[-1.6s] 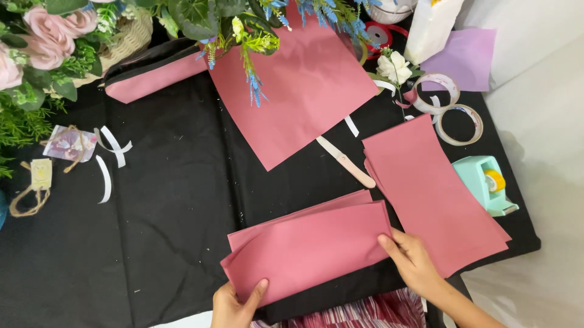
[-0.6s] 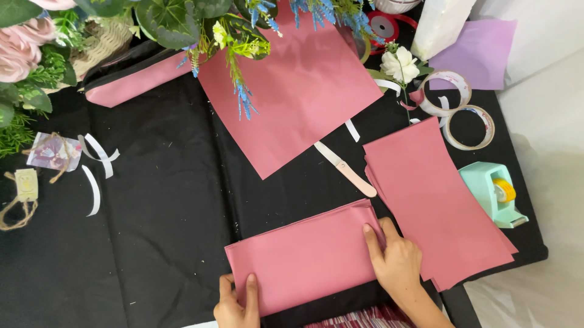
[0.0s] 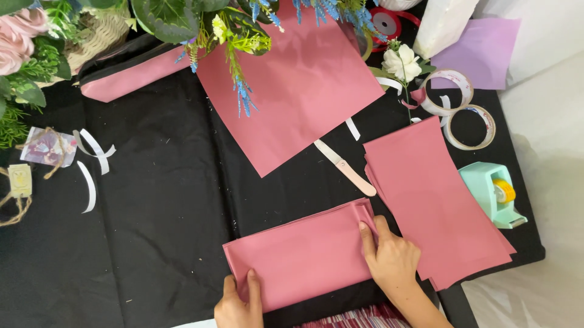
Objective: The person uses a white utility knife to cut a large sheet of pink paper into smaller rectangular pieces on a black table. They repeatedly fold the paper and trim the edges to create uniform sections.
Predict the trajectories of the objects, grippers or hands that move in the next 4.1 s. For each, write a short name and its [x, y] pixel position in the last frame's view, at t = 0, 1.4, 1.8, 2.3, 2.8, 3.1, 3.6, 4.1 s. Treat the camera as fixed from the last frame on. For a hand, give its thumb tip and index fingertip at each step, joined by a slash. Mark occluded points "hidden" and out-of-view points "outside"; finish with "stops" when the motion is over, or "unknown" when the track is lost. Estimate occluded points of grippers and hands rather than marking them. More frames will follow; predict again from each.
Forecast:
folded pink paper sheets: [303, 254] [302, 258] [302, 258] [306, 261] [312, 260] stops
left hand: [253, 274]/[242, 285] [327, 245]/[325, 221] [331, 257]/[325, 220] [341, 267]/[325, 220] [326, 262]/[326, 221] [343, 269]/[327, 224] [343, 272]/[327, 225] [324, 256]/[324, 224]
right hand: [364, 228]/[379, 227] [362, 226]/[378, 221] [362, 225]/[377, 225] [377, 235]/[394, 218] outside/[320, 271] [341, 314]/[362, 262] [329, 327]/[342, 280] outside/[317, 307]

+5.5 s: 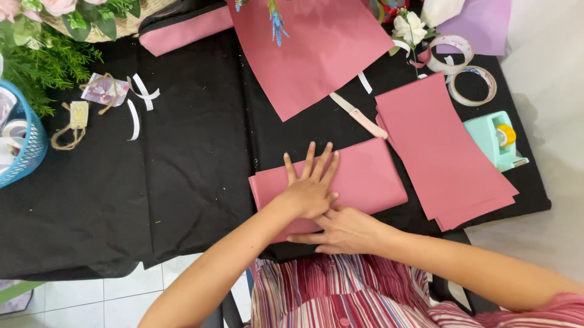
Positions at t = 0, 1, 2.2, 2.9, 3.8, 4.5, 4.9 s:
folded pink paper sheets: [328, 190] [336, 182] [335, 179] [336, 178] [326, 184] [294, 156] [290, 158]
left hand: [338, 194]/[337, 155] [346, 186]/[343, 149] [355, 206]/[363, 168] [356, 205]/[363, 168] [326, 177]/[329, 161] [288, 157]/[271, 141] [268, 147]/[268, 145]
right hand: [313, 250]/[286, 239] [310, 252]/[278, 241] [411, 203]/[394, 191] [431, 187]/[417, 175] [396, 179]/[401, 161] [326, 97]/[325, 69] [350, 133]/[360, 108]

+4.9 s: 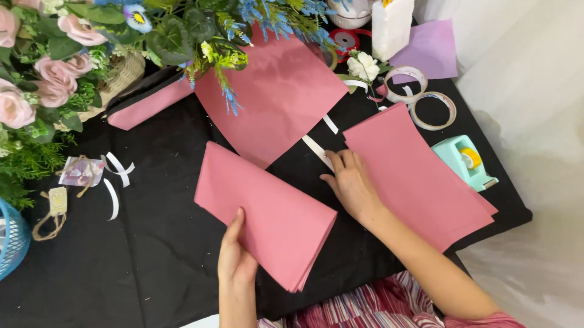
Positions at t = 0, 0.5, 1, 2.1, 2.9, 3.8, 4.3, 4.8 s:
folded pink paper sheets: [266, 215] [265, 218] [260, 213] [237, 222] [259, 237] stops
white utility knife: [322, 155] [384, 178] [352, 226] [363, 226] [342, 248] [346, 248] [347, 243] [348, 242]
left hand: [241, 210]/[243, 205] [241, 211]/[244, 204] [235, 217]/[232, 208] [214, 221]/[215, 214] [247, 238]/[223, 234] [328, 224]/[316, 191] stops
right hand: [323, 176]/[328, 152] [401, 200]/[396, 174] [381, 238]/[373, 222] [387, 239]/[387, 227] [353, 257]/[354, 257] [352, 259]/[349, 250] [355, 252]/[350, 243] [358, 251]/[351, 241]

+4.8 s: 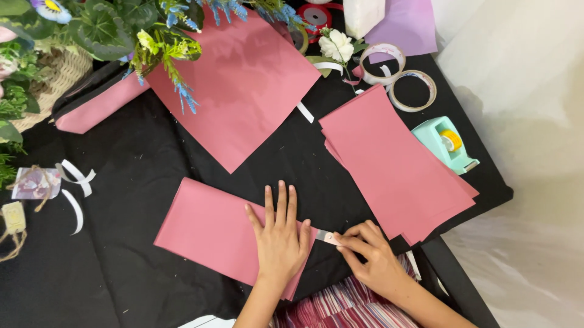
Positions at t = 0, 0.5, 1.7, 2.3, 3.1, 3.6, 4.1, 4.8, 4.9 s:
folded pink paper sheets: [237, 237] [237, 237] [244, 245] [245, 245] [246, 244] [246, 244] [253, 252] stops
white utility knife: [328, 238] [331, 237] [338, 254] [335, 249] [333, 246] [328, 241] [337, 257] [335, 255] [333, 254]
left hand: [308, 219]/[292, 187] [309, 219]/[291, 187] [303, 217]/[264, 193] [304, 217]/[264, 193] [304, 217]/[265, 192] [305, 217]/[265, 192] [315, 233]/[278, 202] [278, 197]/[237, 177] [278, 197]/[237, 177]
right hand: [340, 245]/[332, 236] [343, 245]/[335, 234] [348, 263]/[341, 254] [346, 257]/[340, 250] [343, 254]/[337, 247] [338, 247]/[331, 239] [346, 262]/[344, 260] [346, 260]/[340, 255] [343, 259]/[338, 254]

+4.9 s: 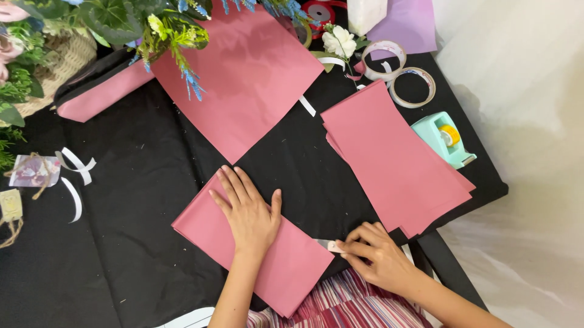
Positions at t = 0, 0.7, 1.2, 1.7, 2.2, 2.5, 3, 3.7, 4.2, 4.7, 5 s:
white utility knife: [332, 246] [324, 240] [318, 236] [311, 230] [298, 220] [293, 216] [292, 216] [285, 210] [279, 203] stops
left hand: [278, 189]/[238, 168] [278, 189]/[237, 168] [276, 189]/[237, 168] [276, 189]/[237, 168] [276, 189]/[237, 168] [276, 188]/[237, 167] [258, 190]/[220, 171] [253, 192]/[225, 171] [253, 192]/[225, 171] [260, 196]/[233, 174] [262, 199]/[235, 175]
right hand: [342, 251]/[337, 246] [334, 246]/[328, 240] [328, 241]/[321, 235] [322, 235]/[313, 228] [307, 224]/[300, 220] [303, 221]/[295, 215] [303, 221]/[294, 215] [296, 217]/[290, 214] [289, 209]/[286, 207] stops

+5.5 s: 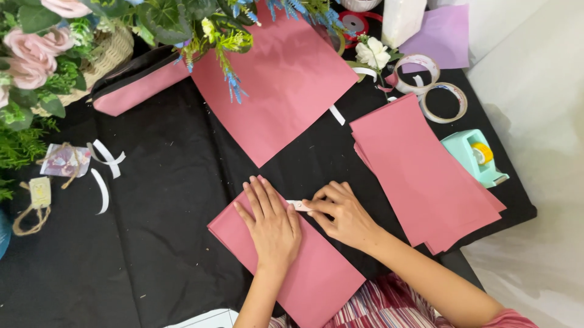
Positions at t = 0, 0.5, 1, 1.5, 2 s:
white utility knife: [300, 206] [300, 203] [295, 195] [289, 188] [286, 185]
right hand: [311, 211]/[307, 210] [310, 209]/[306, 207] [305, 200]/[300, 198] [297, 192]/[293, 188] [296, 188]/[292, 186]

